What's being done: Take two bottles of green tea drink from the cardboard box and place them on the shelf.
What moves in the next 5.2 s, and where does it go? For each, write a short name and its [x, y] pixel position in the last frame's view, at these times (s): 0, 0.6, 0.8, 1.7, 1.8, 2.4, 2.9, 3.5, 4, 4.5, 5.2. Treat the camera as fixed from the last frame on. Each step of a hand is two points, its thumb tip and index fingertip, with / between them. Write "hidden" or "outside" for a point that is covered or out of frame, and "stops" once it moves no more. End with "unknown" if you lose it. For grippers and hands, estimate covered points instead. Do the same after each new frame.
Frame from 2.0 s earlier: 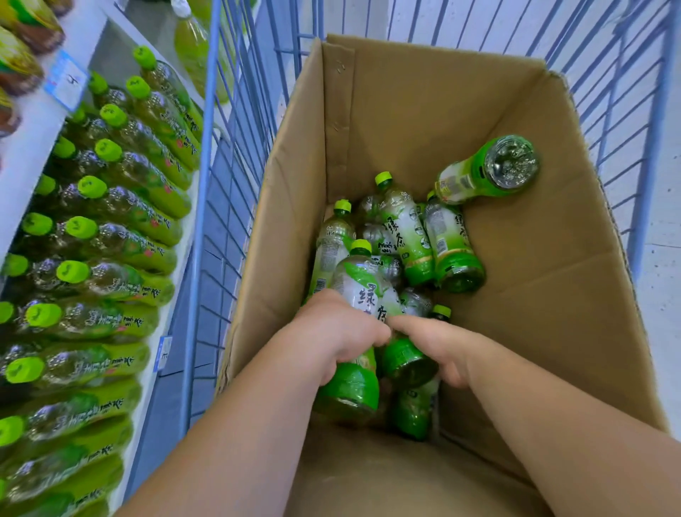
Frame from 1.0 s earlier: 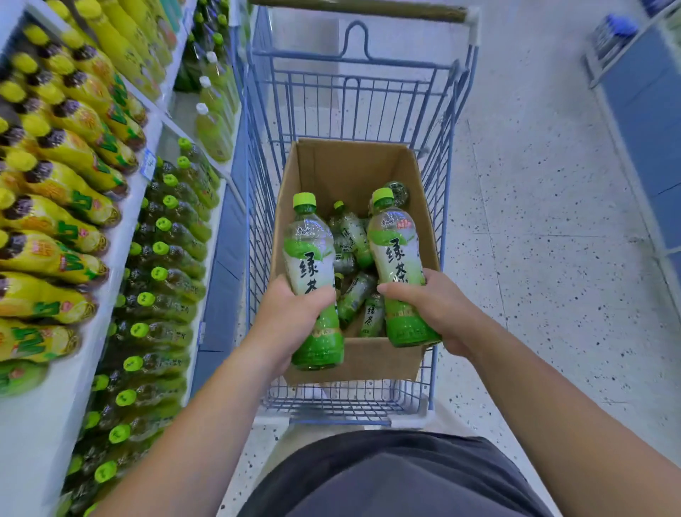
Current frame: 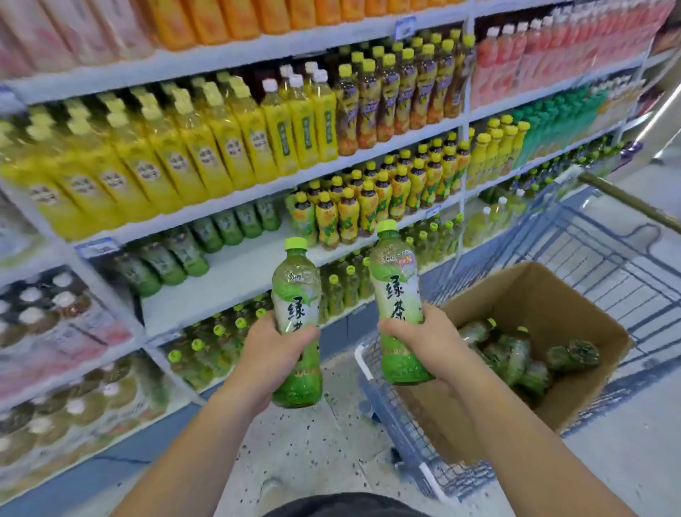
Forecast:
green tea bottle: [297, 324] [133, 297] [151, 284] [200, 258] [201, 255] [203, 256] [202, 245] [203, 242] [200, 241] [193, 246] [193, 246]
green tea bottle: [398, 304] [191, 268] [195, 261] [234, 244] [236, 244] [236, 246] [229, 235] [227, 231] [228, 230] [215, 238] [215, 238]
left hand: [316, 330]/[309, 324] [181, 316]/[168, 310] [193, 304]/[180, 299] [221, 263]/[210, 265] [222, 262]/[209, 262] [223, 279]/[206, 273] [218, 265]/[209, 274] [218, 260]/[213, 274] [220, 265]/[213, 271] [218, 274]/[210, 271] [236, 312]/[228, 304]
right hand: [379, 323]/[387, 316] [215, 299]/[229, 286] [218, 292]/[229, 282] [238, 264]/[240, 248] [239, 264]/[241, 248] [247, 273]/[251, 260] [238, 260]/[241, 250] [234, 256]/[235, 244] [236, 257]/[237, 246] [241, 270]/[246, 263] [286, 309]/[296, 300]

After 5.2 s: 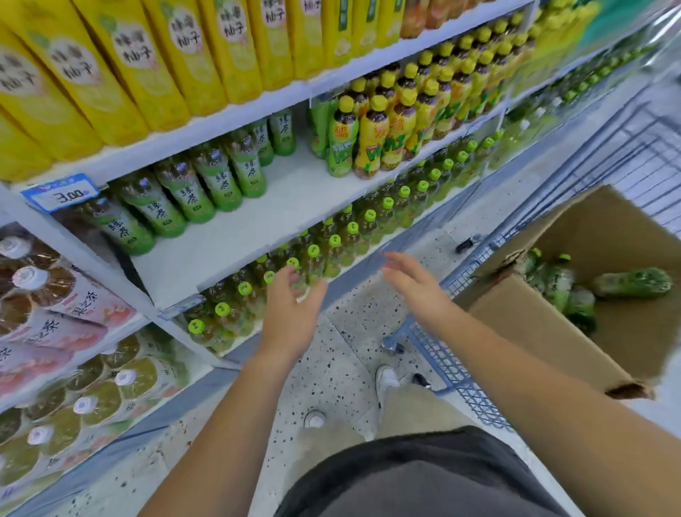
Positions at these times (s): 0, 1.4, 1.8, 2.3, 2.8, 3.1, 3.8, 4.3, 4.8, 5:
green tea bottle: hidden [594, 251] [594, 251] [558, 255] [552, 254] [559, 268] [598, 252] [676, 208] outside outside
green tea bottle: hidden [538, 318] [538, 318] [522, 319] [511, 323] [520, 319] [573, 324] [658, 291] outside outside
left hand: [321, 273]/[293, 260] [610, 273]/[579, 260] [551, 274]/[534, 265] [520, 283]/[508, 259] [510, 277]/[508, 252] [523, 296]/[517, 282] [564, 286]/[543, 287] [615, 257]/[592, 253] [637, 241]/[610, 232] [622, 255]/[584, 242]
right hand: [383, 264]/[383, 249] [645, 285]/[619, 300] [579, 301]/[564, 312] [528, 307]/[527, 321] [515, 312]/[532, 337] [516, 304]/[524, 331] [561, 312]/[561, 326] [634, 293]/[637, 298] outside [674, 263]/[673, 263]

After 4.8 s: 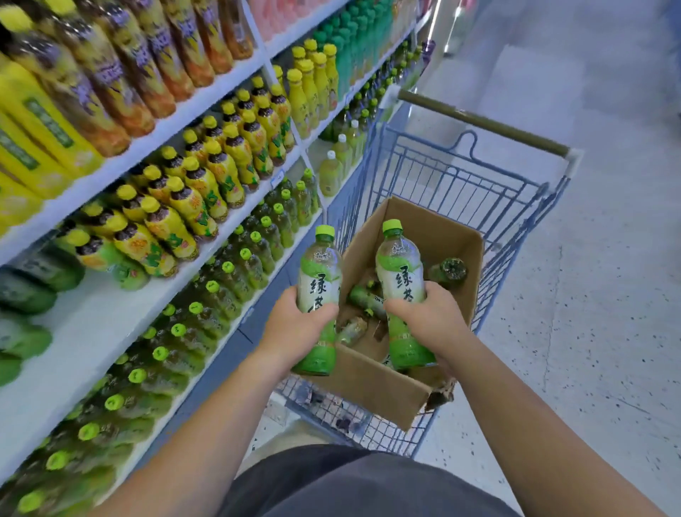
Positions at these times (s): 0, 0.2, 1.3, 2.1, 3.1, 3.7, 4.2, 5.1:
green tea bottle: [318, 302] [281, 362] outside outside [19, 336] [15, 308] [12, 301] [23, 309]
green tea bottle: [403, 295] [375, 314] [9, 436] [64, 324] [75, 299] [57, 275] [52, 269] [55, 284]
left hand: [335, 308]/[325, 298] [302, 345]/[282, 335] outside [42, 363]/[15, 366] [71, 352]/[44, 352] [64, 326]/[39, 335] [55, 324]/[29, 327] [50, 326]/[34, 331]
right hand: [385, 306]/[397, 299] [359, 323]/[367, 317] [28, 449]/[35, 423] [67, 336]/[80, 323] [94, 329]/[100, 314] [84, 304]/[94, 291] [79, 298]/[88, 278] [74, 305]/[88, 294]

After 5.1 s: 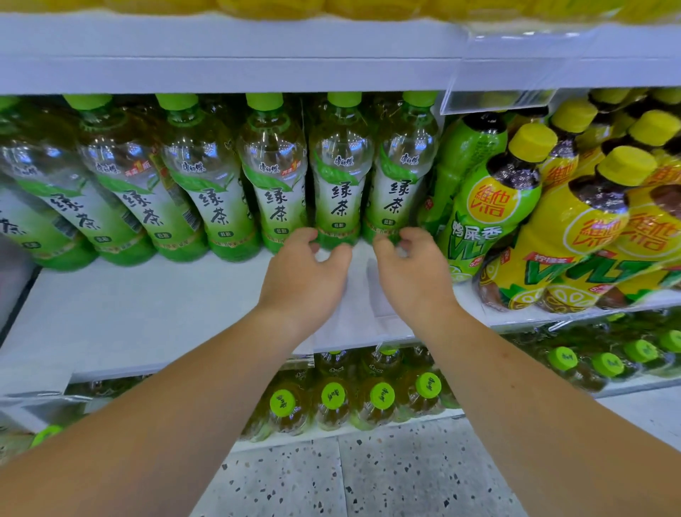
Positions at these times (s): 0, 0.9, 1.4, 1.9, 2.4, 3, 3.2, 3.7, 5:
left hand: [342, 238]/[314, 226] [136, 407]/[173, 377] unknown
right hand: [379, 235]/[393, 233] [406, 421]/[420, 392] unknown

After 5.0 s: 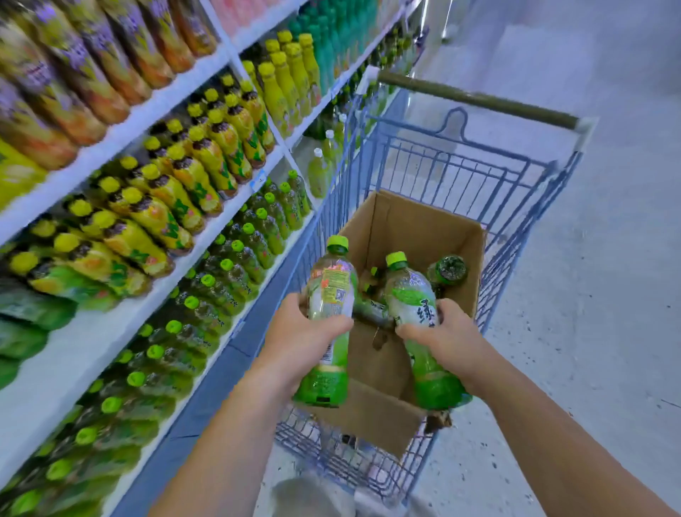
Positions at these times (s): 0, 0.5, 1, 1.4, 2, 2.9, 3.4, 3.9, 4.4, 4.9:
green tea bottle: [329, 323] [96, 478] outside outside outside outside outside outside outside outside
green tea bottle: [421, 330] [260, 360] outside outside outside outside outside outside outside outside
left hand: [346, 322]/[322, 304] [137, 457]/[132, 432] outside outside outside outside outside outside outside outside
right hand: [391, 326]/[416, 315] [237, 394]/[263, 337] outside outside outside outside outside outside outside outside

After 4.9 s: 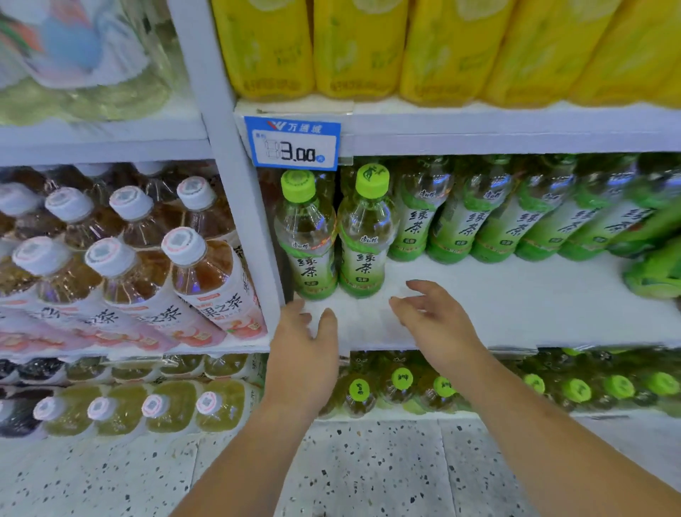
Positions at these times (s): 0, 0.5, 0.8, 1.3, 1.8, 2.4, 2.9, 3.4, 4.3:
left hand: [327, 307]/[305, 295] [388, 455]/[358, 399] outside unknown
right hand: [391, 296]/[402, 282] [539, 455]/[531, 417] outside unknown

